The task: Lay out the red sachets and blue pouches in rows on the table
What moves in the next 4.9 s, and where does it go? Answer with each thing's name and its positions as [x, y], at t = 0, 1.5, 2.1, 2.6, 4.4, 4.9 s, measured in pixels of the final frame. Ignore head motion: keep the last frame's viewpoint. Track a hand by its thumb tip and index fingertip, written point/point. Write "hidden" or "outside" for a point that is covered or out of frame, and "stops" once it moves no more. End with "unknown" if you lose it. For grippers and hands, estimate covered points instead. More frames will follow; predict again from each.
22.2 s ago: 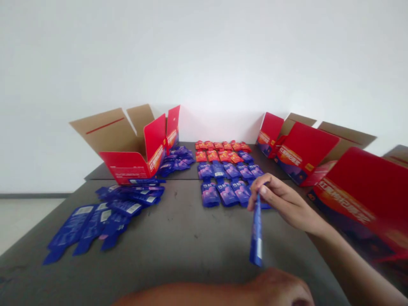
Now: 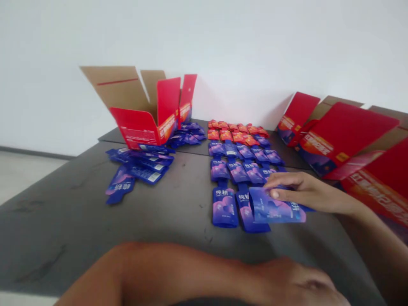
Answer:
blue pouch: [277, 206] [293, 226] [281, 223] [285, 221] hidden [250, 199]
right hand: [271, 195]/[263, 196] [295, 216]/[297, 223] [279, 215]/[292, 223] [304, 254]/[289, 228] [146, 201]/[137, 187] [112, 207]/[119, 193]

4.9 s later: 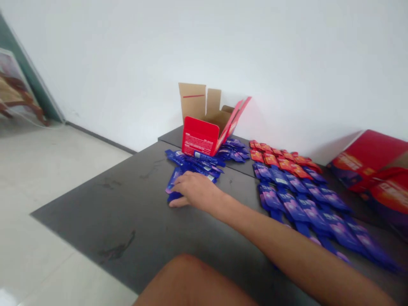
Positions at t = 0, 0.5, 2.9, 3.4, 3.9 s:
blue pouch: [175, 183] [202, 186] [378, 302] [371, 293] outside
right hand: [170, 207]/[174, 194] [212, 162]/[213, 164] [404, 303]/[352, 265] [390, 296]/[364, 273] outside

